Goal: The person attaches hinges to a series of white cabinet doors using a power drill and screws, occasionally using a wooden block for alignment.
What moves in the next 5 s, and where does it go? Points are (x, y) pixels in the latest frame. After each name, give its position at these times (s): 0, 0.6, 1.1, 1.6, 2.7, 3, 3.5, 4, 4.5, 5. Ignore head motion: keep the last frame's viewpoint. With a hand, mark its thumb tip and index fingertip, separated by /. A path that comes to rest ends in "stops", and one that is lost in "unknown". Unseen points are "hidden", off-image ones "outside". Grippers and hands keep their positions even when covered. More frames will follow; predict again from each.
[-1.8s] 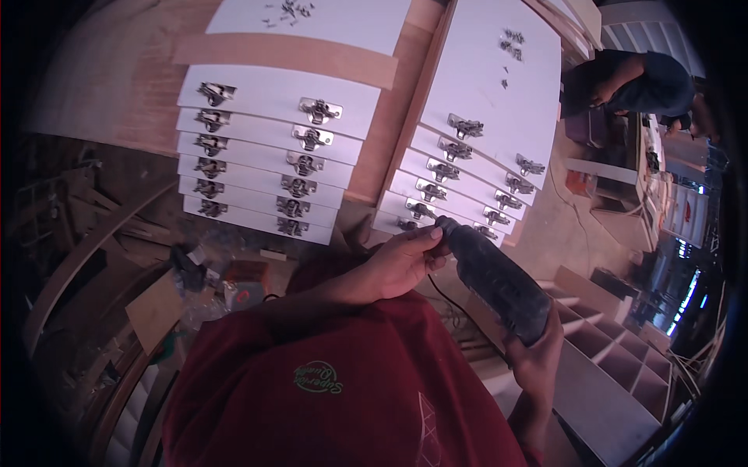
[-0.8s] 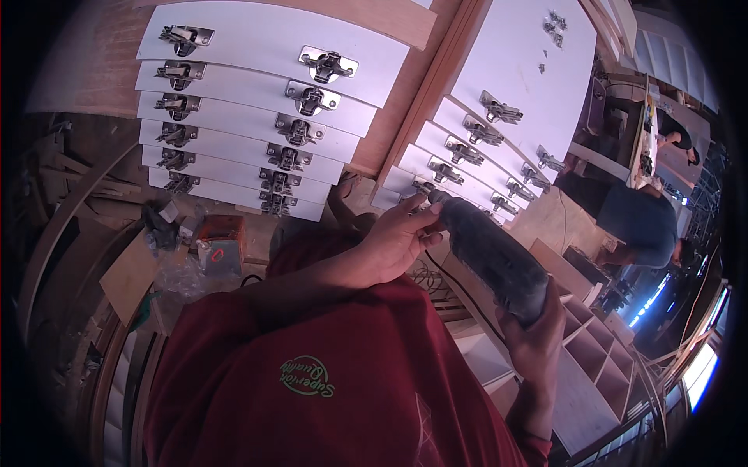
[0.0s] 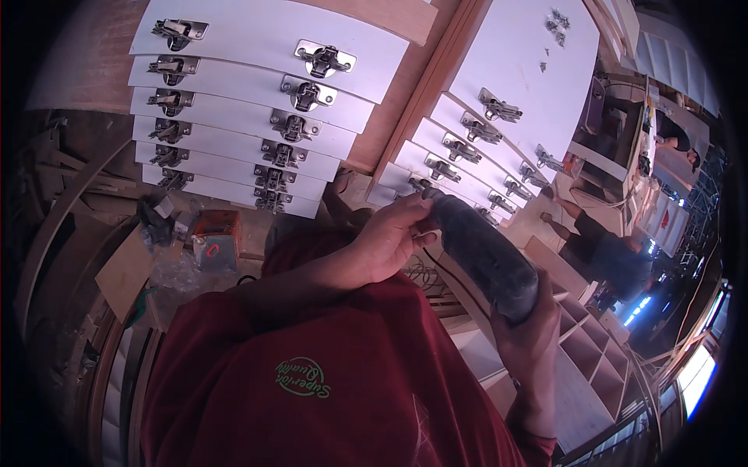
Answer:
dark corded power drill: (486, 255) (480, 250) (481, 246) (498, 276) (498, 294) (505, 290) (499, 290) (501, 297) (522, 295) (506, 295)
small handful of screws: (543, 64) (543, 64) (543, 64) (543, 64) (517, 33) (511, 26) (508, 3) (495, 116) (465, 227) (437, 237)
left hand: (423, 199)/(437, 200) (441, 218)/(459, 223) (435, 214)/(457, 215) (461, 128)/(460, 111) (511, 31)/(511, 28) (499, 27)/(502, 17) outside (514, 13)/(504, 2) (465, 220)/(468, 213) (441, 227)/(441, 233)
right hand: (497, 304)/(517, 274) (501, 301)/(518, 271) (500, 283)/(519, 256) (512, 321)/(532, 281) (496, 321)/(504, 303) (502, 318)/(507, 301) (498, 315)/(505, 297) (498, 325)/(505, 307) (519, 325)/(526, 304) (510, 326)/(515, 306)

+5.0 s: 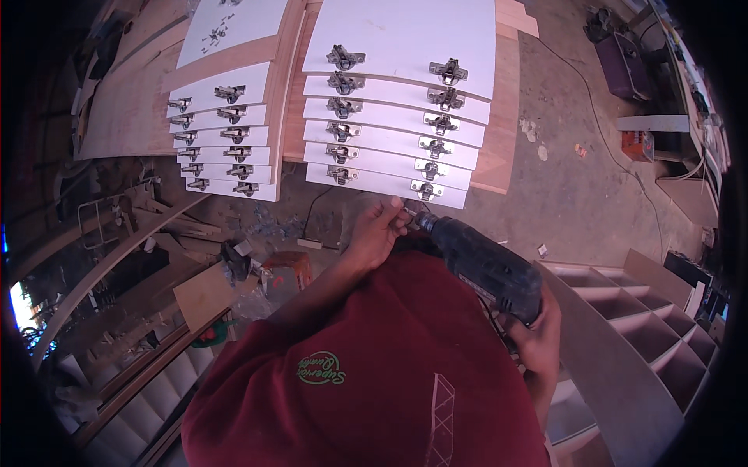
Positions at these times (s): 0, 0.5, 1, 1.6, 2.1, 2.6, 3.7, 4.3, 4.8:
dark corded power drill: (489, 267) (483, 271) (508, 250) (491, 214) (482, 212) (480, 210) (457, 196) (446, 200) (464, 206)
left hand: (394, 199)/(401, 206) (396, 192)/(404, 200) (412, 199)/(418, 208) (443, 198)/(445, 197) (443, 197)/(446, 202) (443, 201)/(445, 200) (446, 200)/(444, 193) (447, 201)/(448, 192) (423, 215)/(428, 214)
right hand: (504, 317)/(512, 286) (499, 321)/(509, 290) (520, 307)/(538, 260) (518, 265)/(522, 209) (516, 258)/(513, 197) (514, 256)/(510, 197) (498, 227)/(474, 173) (481, 219)/(461, 173) (518, 237)/(490, 179)

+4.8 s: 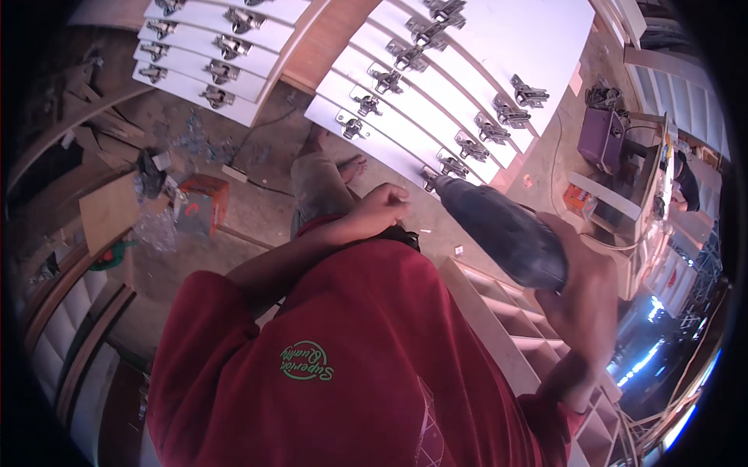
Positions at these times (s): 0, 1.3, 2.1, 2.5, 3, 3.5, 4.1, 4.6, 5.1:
dark corded power drill: (506, 232) (487, 313) (503, 271) (505, 266) (506, 264) (514, 254) (515, 253) (518, 250) (531, 226)
left hand: (407, 197)/(407, 196) (428, 219)/(431, 227) (444, 198)/(456, 200) (444, 199)/(455, 201) (443, 198)/(454, 200) (444, 201)/(453, 199) (444, 200)/(452, 200) (445, 200)/(452, 201) (447, 208)/(450, 213)
right hand: (543, 280)/(547, 225) (490, 358)/(504, 330) (514, 323)/(532, 281) (517, 314)/(532, 277) (519, 316)/(536, 274) (524, 307)/(543, 263) (526, 303)/(545, 261) (530, 297)/(548, 255) (555, 265)/(565, 227)

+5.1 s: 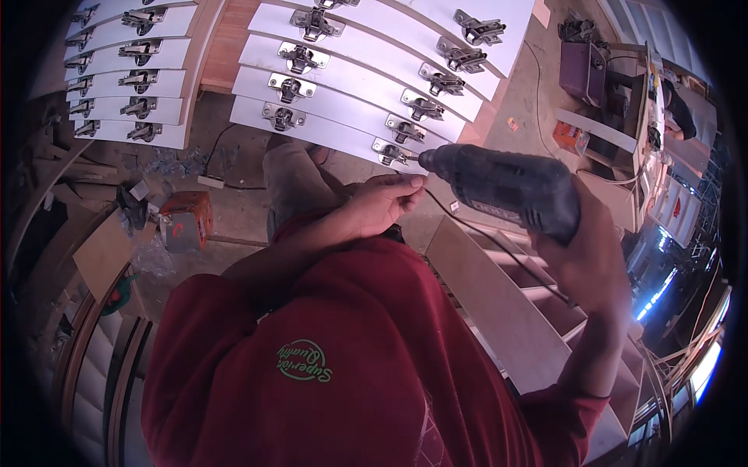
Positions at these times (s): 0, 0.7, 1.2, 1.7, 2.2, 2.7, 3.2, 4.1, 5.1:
dark corded power drill: (510, 189) (489, 207) (484, 204) (512, 235) (428, 265) (348, 282) (351, 283) (364, 209) (372, 208)
small handful of screws: hidden (409, 193) (374, 182) (325, 166) (307, 136) (263, 156) (280, 152) hidden hidden
left hand: (415, 177)/(420, 182) (405, 179)/(411, 184) (360, 187)/(373, 184) (312, 173)/(320, 165) (296, 121)/(312, 135) (259, 136)/(268, 149) (280, 135)/(287, 147) (281, 116)/(279, 122) (282, 118)/(285, 121)
right hand: (545, 233)/(552, 185) (528, 253)/(531, 202) (526, 231)/(528, 194) (550, 279)/(553, 225) (430, 337)/(450, 292) (342, 357)/(381, 315) (329, 360)/(377, 324) (373, 293)/(413, 237) (374, 292)/(417, 238)

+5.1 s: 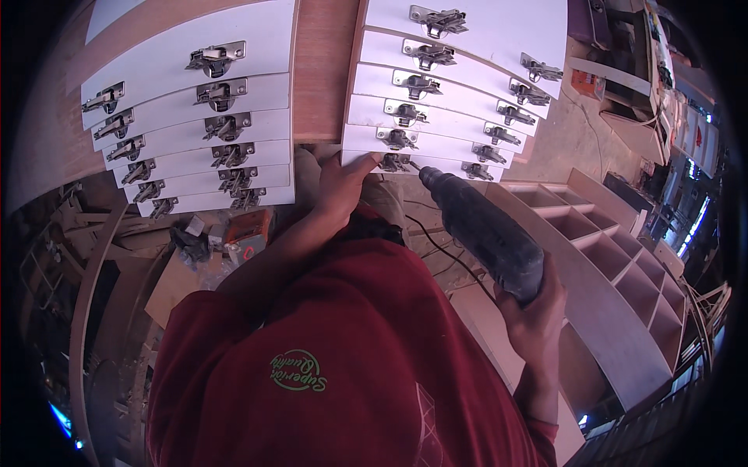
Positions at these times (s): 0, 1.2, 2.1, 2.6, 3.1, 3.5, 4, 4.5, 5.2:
dark corded power drill: (490, 232) (469, 233) (517, 259) (490, 271) (472, 271) (474, 265) (460, 262) (456, 240) (457, 235)
small handful of screws: hidden hidden hidden (346, 184) (342, 213) (365, 186) hidden hidden hidden
left hand: (377, 155)/(373, 152) (377, 155)/(376, 152) (345, 182)/(347, 175) (336, 179)/(333, 179) (325, 214)/(335, 204) (349, 178)/(366, 182) (380, 173)/(394, 171) (386, 169)/(400, 174) (388, 170)/(398, 174)
right hand: (501, 288)/(523, 249) (493, 277)/(509, 237) (528, 313)/(551, 268) (503, 314)/(510, 280) (488, 306)/(490, 276) (483, 310)/(493, 276) (469, 319)/(493, 278) (468, 299)/(496, 255) (471, 291)/(495, 249)

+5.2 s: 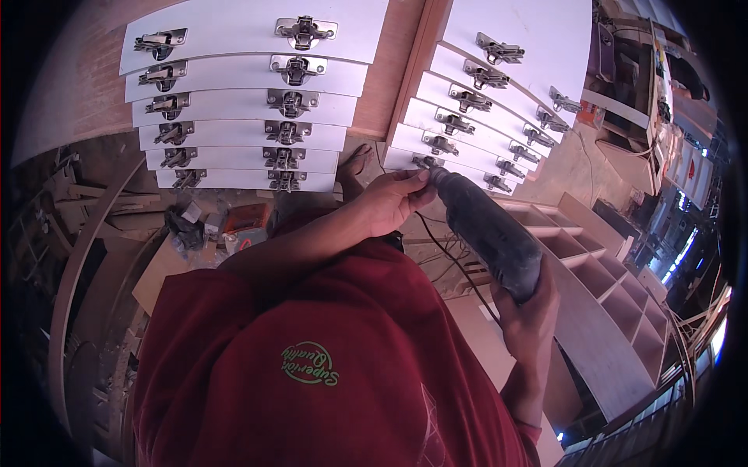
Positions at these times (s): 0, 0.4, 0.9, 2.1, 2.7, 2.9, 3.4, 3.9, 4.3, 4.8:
dark corded power drill: (491, 232) (492, 222) (484, 220) (476, 196) (441, 252) (415, 269) (323, 277) (357, 326) (409, 262) (367, 217)
left hand: (423, 171)/(431, 176) (397, 164)/(398, 176) (398, 159)/(403, 160) (387, 192)/(391, 185) (249, 228)/(243, 201) (218, 133)/(209, 96) (267, 18)/outside (239, 56)/outside (257, 39)/outside outside
right hand: (501, 282)/(522, 247) (508, 271)/(526, 231) (504, 267)/(521, 229) (526, 222)/(522, 193) (460, 290)/(484, 256) (427, 298)/(446, 270) (330, 310)/(354, 290) (352, 369)/(385, 338) (375, 324)/(396, 267) (342, 276)/(378, 241)

